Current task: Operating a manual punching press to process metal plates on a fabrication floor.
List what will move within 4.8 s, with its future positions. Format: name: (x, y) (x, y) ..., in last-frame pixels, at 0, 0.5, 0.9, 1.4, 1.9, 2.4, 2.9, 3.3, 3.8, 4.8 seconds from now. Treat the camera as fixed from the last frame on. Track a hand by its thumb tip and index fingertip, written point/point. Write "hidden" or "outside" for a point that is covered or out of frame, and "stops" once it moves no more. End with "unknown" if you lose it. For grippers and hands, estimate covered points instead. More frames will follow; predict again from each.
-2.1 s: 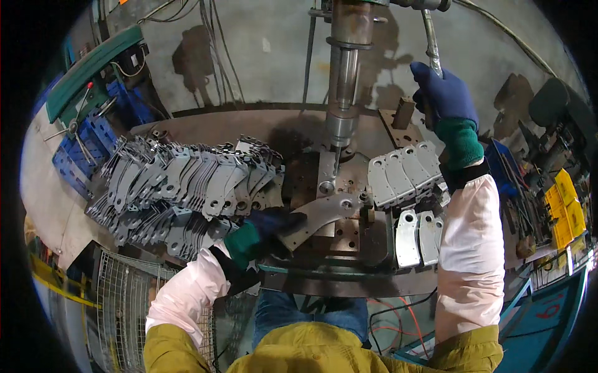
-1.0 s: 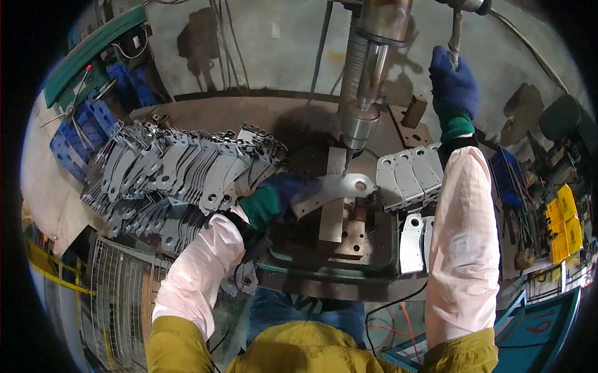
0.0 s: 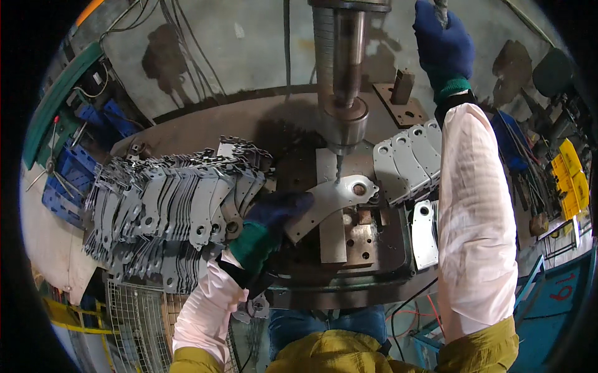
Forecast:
curved metal plate with holes: (329, 199) (329, 198) (328, 191) (317, 176) (319, 177) (319, 178) (322, 178) (318, 180) (312, 177) (285, 158)
press lever with wrapped handle: (441, 43) (443, 43) (450, 62) (457, 67) (450, 56) (444, 45) (446, 46) (444, 43) (434, 42) (468, 90)
left hand: (298, 203)/(305, 197) (294, 203)/(305, 193) (301, 205)/(303, 189) (298, 173)/(294, 187) (297, 173)/(297, 185) (292, 186)/(299, 181) (297, 185)/(297, 183) (297, 192)/(294, 186) (282, 202)/(291, 177) (277, 166)/(282, 162)
right hand: (425, 3)/(428, 19) (425, 4)/(430, 18) (424, 20)/(428, 37) (430, 28)/(435, 52) (424, 19)/(432, 36) (416, 22)/(425, 13) (420, 15)/(431, 21) (418, 14)/(425, 14) (413, 5)/(423, 14) (446, 55)/(440, 66)

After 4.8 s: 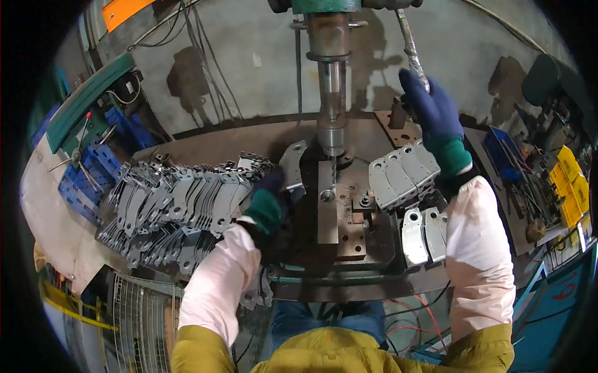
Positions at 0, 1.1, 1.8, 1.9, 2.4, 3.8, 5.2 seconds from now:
curved metal plate with holes: (291, 170) (328, 230) (323, 198) (323, 195) (333, 222) (332, 215) (325, 196)
press lever with wrapped handle: (426, 104) (420, 93) (420, 93) (420, 90) (420, 89) (421, 87) (418, 82)
left hand: (284, 176)/(288, 174) (302, 238)/(314, 196) (304, 211)/(302, 193) (304, 209)/(301, 192) (303, 234)/(304, 213) (307, 232)/(308, 212) (304, 210)/(302, 197)
right hand: (403, 81)/(406, 90) (357, 247)/(352, 205) (421, 79)/(420, 64) (404, 65)/(401, 65) (397, 60)/(395, 68) (395, 60)/(397, 70) (395, 56)/(395, 63)

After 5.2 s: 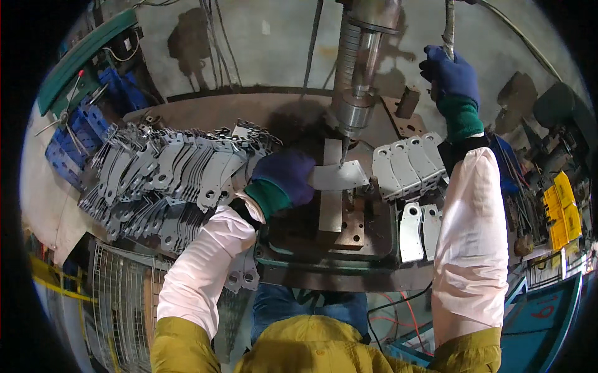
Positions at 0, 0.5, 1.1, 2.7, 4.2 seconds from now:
curved metal plate with holes: (330, 177) (330, 180) (330, 181) (311, 177) (308, 185)
press lever with wrapped handle: (447, 77) (443, 67) (444, 66) (447, 82) (442, 63)
left hand: (305, 189)/(305, 175) (304, 190)/(306, 172) (305, 192)/(305, 175) (288, 187)/(288, 173) (285, 198)/(292, 166)
right hand: (431, 46)/(426, 53) (428, 36)/(432, 48) (431, 31)/(431, 45) (430, 48)/(429, 67) (429, 29)/(430, 41)

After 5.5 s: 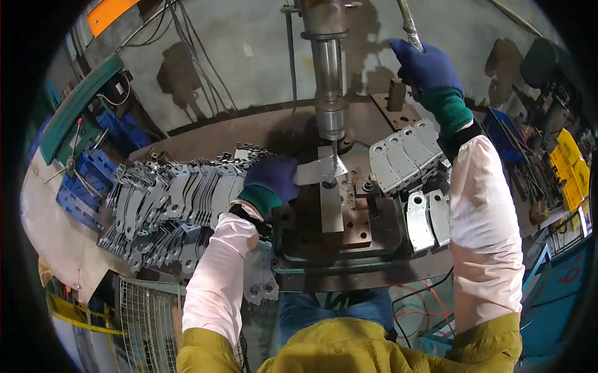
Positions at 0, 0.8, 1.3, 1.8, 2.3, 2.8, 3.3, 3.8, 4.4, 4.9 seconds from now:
press lever with wrapped handle: (423, 70) (416, 59) (415, 54) (417, 51) (414, 51) (414, 57) (420, 66) (415, 57) (421, 52) (416, 51)
left hand: (292, 186)/(292, 170) (294, 181)/(293, 170) (292, 186)/(292, 172) (293, 186)/(291, 171) (292, 184)/(291, 172) (292, 181)/(292, 168) (283, 179)/(290, 163) stops
right hand: (394, 42)/(403, 63) (391, 30)/(403, 41) (389, 28)/(399, 37) (389, 33)/(396, 32) (390, 19)/(398, 33) (389, 29)/(401, 39) (391, 40)/(402, 54) (388, 30)/(402, 40) (388, 27)/(400, 33) (392, 21)/(398, 30)

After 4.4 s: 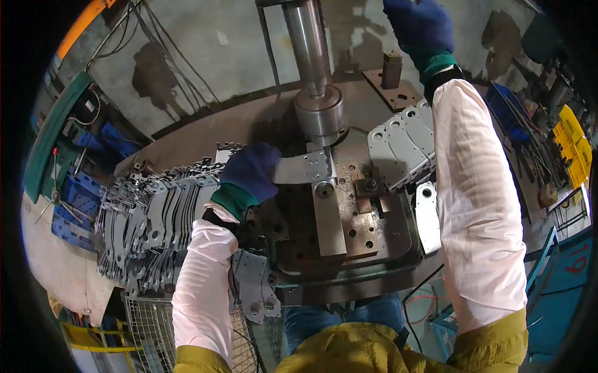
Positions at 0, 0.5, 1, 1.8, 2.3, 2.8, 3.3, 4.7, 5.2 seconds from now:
curved metal plate with holes: (293, 170) (289, 173) (288, 174) (291, 150) (207, 209) (231, 288) (219, 280) stops
curved metal plate with holes: hidden hidden hidden hidden hidden hidden (466, 227) (473, 216) (298, 254)
press lever with wrapped handle: (418, 21) (410, 20) (411, 21) (431, 41) stops
left hand: (269, 182)/(271, 165) (267, 185)/(271, 162) (267, 182)/(269, 166) (278, 173)/(275, 164) (220, 256)/(232, 249) (243, 312)/(241, 297) (251, 324)/(240, 305) (326, 345)/(347, 326) (339, 322)/(338, 289)
right hand: outside outside outside (387, 3)/(400, 30) (391, 7)/(392, 19) (394, 5)/(395, 21) (455, 137)/(445, 114) (488, 241)/(496, 205) (335, 318)/(340, 286)

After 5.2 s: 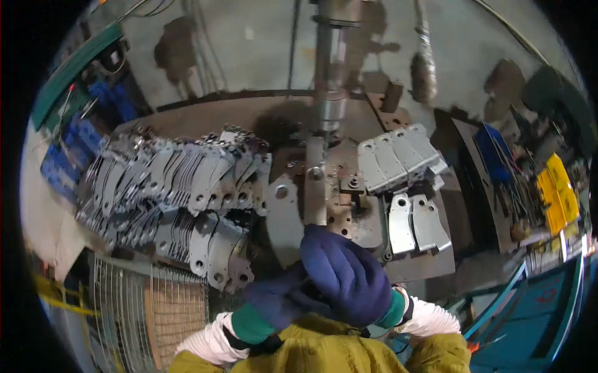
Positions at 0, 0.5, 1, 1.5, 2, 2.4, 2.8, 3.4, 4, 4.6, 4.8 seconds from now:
curved metal plate with holes: (284, 222) (221, 209) (246, 229) (253, 237) (249, 249) (256, 244) (237, 245) (239, 244) (232, 232) (272, 220) (277, 214)
orange air blow gun: hidden (467, 348) (470, 341) (417, 279) (376, 225) (374, 220) (381, 283) (348, 292) (467, 292) (473, 340) (470, 343)
left hand: (310, 295)/(313, 264) (235, 263)/(236, 245) (255, 282)/(256, 267) (264, 284)/(266, 270) (260, 305)/(256, 286) (257, 290)/(255, 270) (248, 292)/(240, 276) (244, 285)/(240, 270) (232, 273)/(231, 259) (257, 253)/(260, 240) (265, 258)/(270, 231)
right hand: (308, 284)/(320, 244) (407, 342)/(414, 339) (463, 337)/(469, 340) (408, 291)/(415, 264) (366, 247)/(376, 248) (366, 243)/(375, 242) (379, 292)/(385, 275) (352, 303)/(356, 271) (455, 291)/(470, 281) (470, 332)/(469, 341) (459, 336)/(462, 340)

